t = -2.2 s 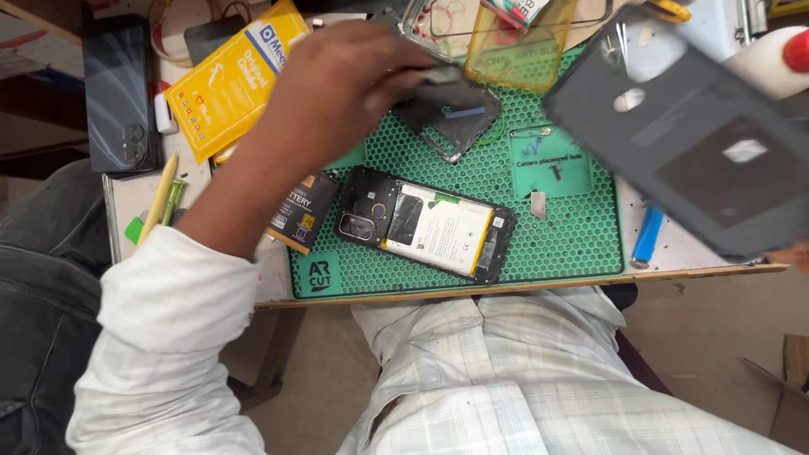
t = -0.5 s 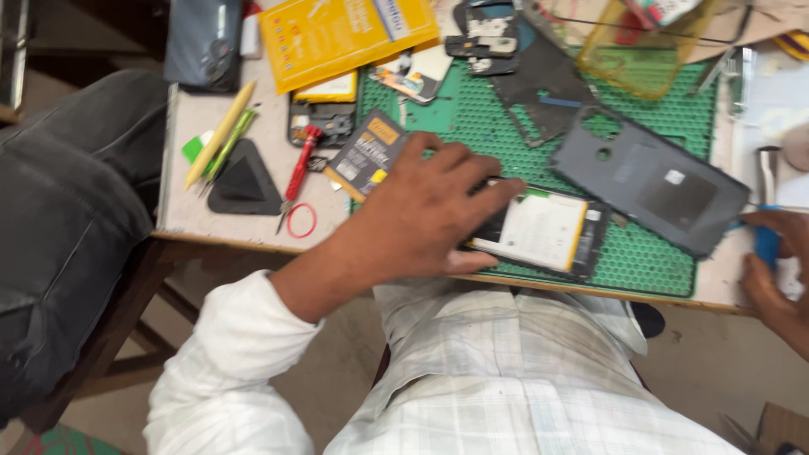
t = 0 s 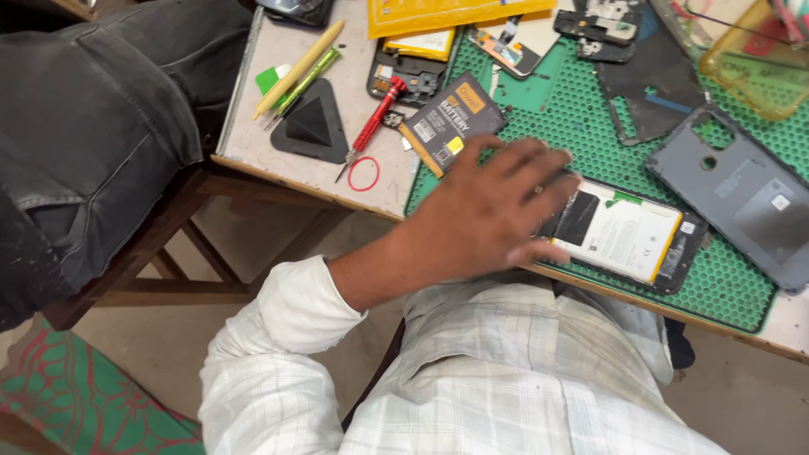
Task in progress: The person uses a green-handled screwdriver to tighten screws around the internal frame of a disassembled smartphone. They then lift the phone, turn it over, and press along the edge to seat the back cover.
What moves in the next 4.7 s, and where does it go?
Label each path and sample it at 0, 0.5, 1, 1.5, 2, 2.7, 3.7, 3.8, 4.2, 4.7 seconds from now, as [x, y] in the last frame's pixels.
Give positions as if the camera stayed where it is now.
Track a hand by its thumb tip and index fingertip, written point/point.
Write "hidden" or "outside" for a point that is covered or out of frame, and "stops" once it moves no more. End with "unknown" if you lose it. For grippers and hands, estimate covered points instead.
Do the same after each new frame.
green screwdriver: [305, 83] [328, 58] outside [658, 271] [797, 236] [788, 225] [763, 222] [750, 220] [704, 217] [703, 215]
opened smartphone with white battery: [600, 230] [602, 222] [602, 222] [602, 222] [614, 220] [602, 221] [595, 223] [601, 222] [593, 223] [593, 222]
left hand: [551, 250]/[563, 174] [336, 79]/[319, 54] [295, 5]/outside [655, 279]/[664, 258] [603, 262]/[650, 175] [586, 274]/[621, 219] [585, 263]/[584, 250] [601, 258]/[595, 240] [636, 274]/[671, 199] [640, 274]/[684, 193]

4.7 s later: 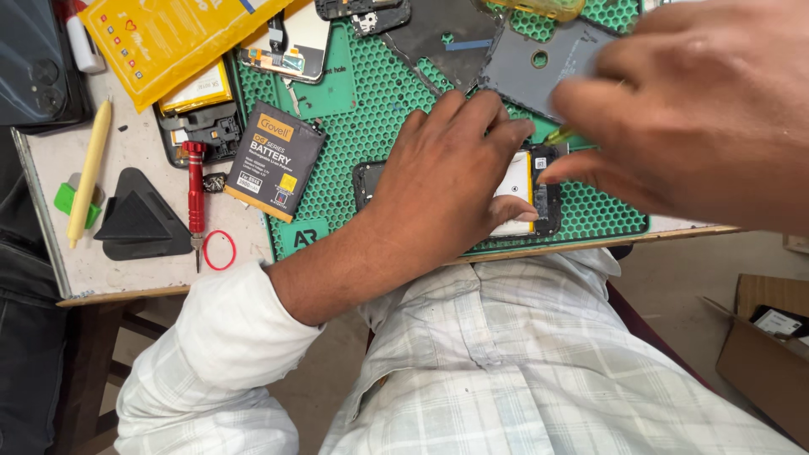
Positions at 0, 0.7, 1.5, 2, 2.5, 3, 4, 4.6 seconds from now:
green screwdriver: [561, 134] [564, 134] [568, 134] [759, 180] [582, 151] [601, 119] [575, 259] [749, 209]
left hand: [529, 221]/[528, 126] [532, 216]/[526, 131] [536, 173]/[527, 134] [517, 139]/[521, 119] [534, 147]/[529, 133] [532, 138]/[530, 120] [531, 133]/[525, 115] [430, 290]/[416, 292]
right hand: [589, 157]/[612, 121] [586, 159]/[607, 110] [599, 172]/[609, 135] [675, 189]/[687, 169] [585, 175]/[610, 153] [587, 141]/[602, 114] [561, 255]/[537, 197] [671, 214]/[657, 190]

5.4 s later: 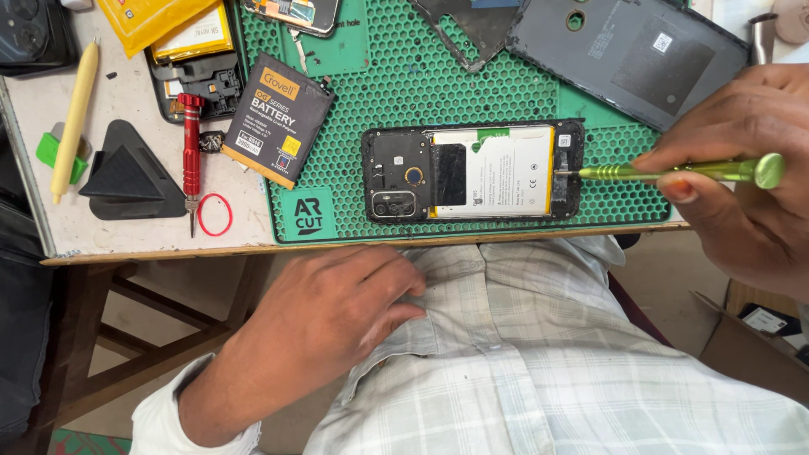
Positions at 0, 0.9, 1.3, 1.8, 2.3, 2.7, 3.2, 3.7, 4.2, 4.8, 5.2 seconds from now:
green screwdriver: [676, 172] [705, 169] [693, 182] [611, 182] [648, 198] [623, 186] [607, 180] [650, 186] [664, 178] [698, 163] [703, 157]
opened smartphone with white battery: [473, 172] [470, 171] [470, 170] [469, 170] [469, 170] [470, 172] [470, 162] [471, 160] [471, 161] [470, 159] [463, 158]
left hand: [417, 321]/[408, 290] [463, 245]/[448, 234] [470, 233]/[455, 225] [541, 235]/[517, 194] [543, 225]/[531, 184] [553, 195]/[561, 174] [556, 187]/[560, 172] [565, 190]/[562, 175] [562, 189]/[560, 176] [557, 184]/[561, 165] [573, 185]/[566, 163]
right hand: [650, 186]/[654, 161] [667, 178]/[663, 166] [655, 191]/[661, 154] [622, 214]/[667, 190] [639, 234]/[623, 187] [630, 241]/[643, 199] [649, 229]/[647, 184] [640, 231]/[638, 179] [677, 218]/[628, 181] [722, 199]/[713, 177] [725, 183]/[720, 172]

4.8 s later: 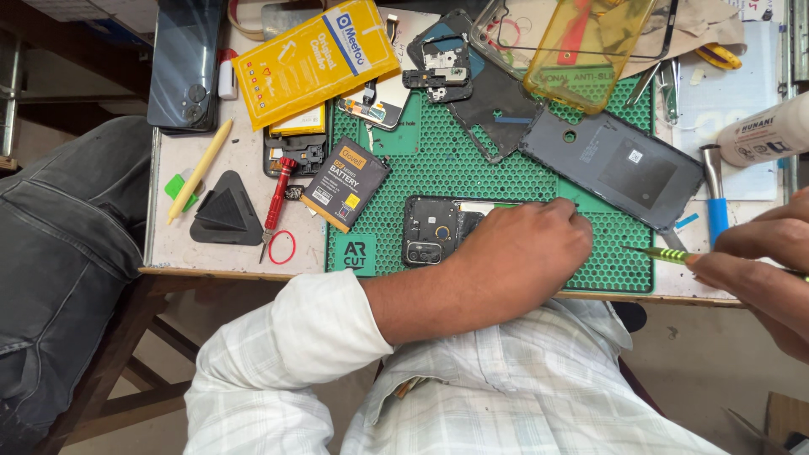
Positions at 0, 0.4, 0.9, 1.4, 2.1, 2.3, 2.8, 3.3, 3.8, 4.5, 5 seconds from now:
green screwdriver: [683, 257] [699, 257] [744, 251] [741, 254] [672, 262] [660, 257] [634, 230] [627, 225] stops
opened smartphone with white battery: [487, 231] [481, 230] [496, 248] [496, 248] [492, 235] [491, 232] [491, 225] stops
left hand: [558, 258]/[561, 243] [570, 260]/[565, 242] [589, 168]/[595, 156] [610, 160]/[626, 141] [496, 286]/[501, 215] [497, 279]/[496, 216] [496, 265]/[492, 202] [485, 271]/[491, 249] [478, 274]/[484, 249] [477, 260]/[476, 244] [479, 253]/[475, 241]
right hand: [708, 290]/[695, 269] [721, 283]/[715, 272] [746, 291]/[752, 273] [730, 265]/[738, 247] [648, 264]/[668, 245] [633, 258]/[655, 234] [612, 234]/[645, 188] [605, 229]/[638, 191] [597, 233]/[634, 194] [597, 232]/[639, 196] [602, 232]/[641, 191]

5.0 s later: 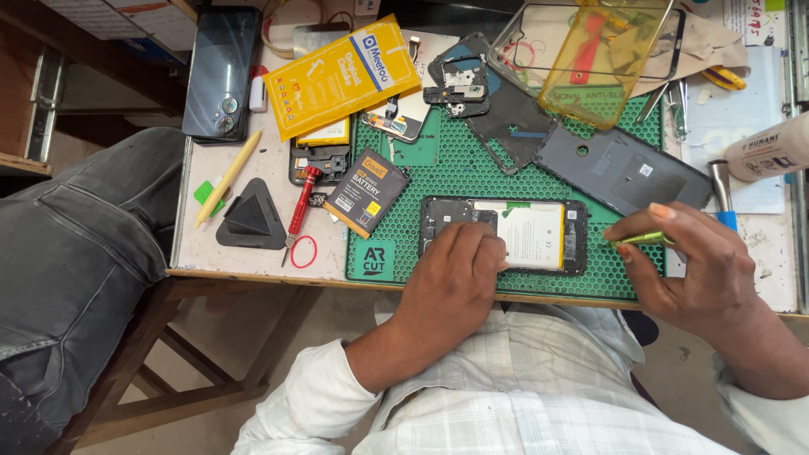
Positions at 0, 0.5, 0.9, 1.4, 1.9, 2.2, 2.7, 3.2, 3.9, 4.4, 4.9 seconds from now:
green screwdriver: [640, 239] [643, 257] [642, 246] [629, 248] [635, 246] [629, 251] [637, 255] [617, 275] [596, 268] [585, 265] [594, 273]
left hand: [498, 261]/[495, 249] [483, 269]/[479, 267] [511, 328]/[485, 318] [495, 284]/[502, 261] [507, 276]/[506, 260] [530, 284]/[525, 246] [531, 284]/[528, 245] [531, 284]/[528, 244] [573, 284]/[582, 265] [564, 281]/[568, 263] [552, 283]/[554, 270]
right hand: [617, 243]/[657, 203] [617, 261]/[658, 215] [619, 255]/[668, 206] [610, 257]/[656, 207] [609, 261]/[662, 208] [608, 261]/[665, 216] [611, 265]/[664, 220] [590, 291]/[619, 253] [642, 309]/[626, 279] [626, 302]/[637, 274] [634, 313]/[605, 278]

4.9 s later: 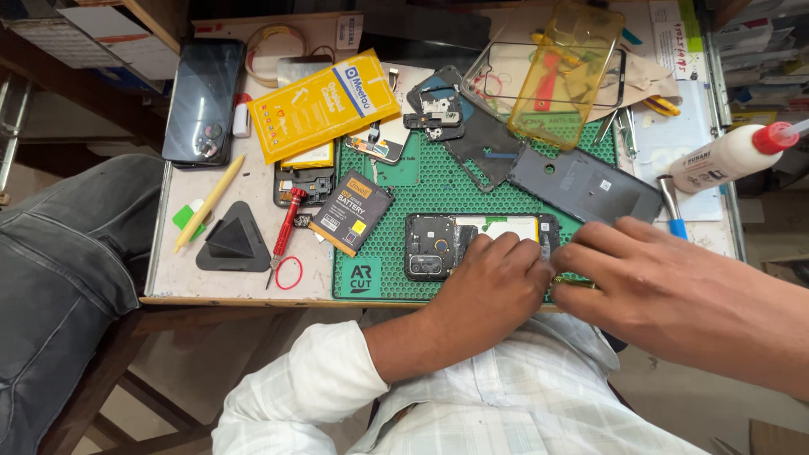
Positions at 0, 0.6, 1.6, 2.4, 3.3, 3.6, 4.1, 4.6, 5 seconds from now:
green screwdriver: [571, 281] [559, 282] [566, 282] [637, 277] [650, 274] [659, 271] [595, 297] [688, 322] [568, 305]
opened smartphone with white battery: [482, 246] [482, 246] [482, 246] [485, 246] [501, 253] [501, 253] [488, 248] stops
left hand: [534, 293]/[535, 281] [535, 294]/[539, 278] [533, 291]/[540, 272] [533, 290]/[539, 274] [540, 202]/[543, 189] [572, 182]/[590, 165] [532, 298]/[524, 234] [530, 293]/[526, 236] [532, 291]/[526, 234]
right hand: [609, 316]/[581, 285] [614, 317]/[611, 294] [618, 323]/[586, 287] [662, 303]/[655, 283] [670, 296]/[677, 278] [683, 293]/[684, 275] [622, 333]/[624, 306] [638, 326]/[643, 303] [598, 311]/[569, 280]

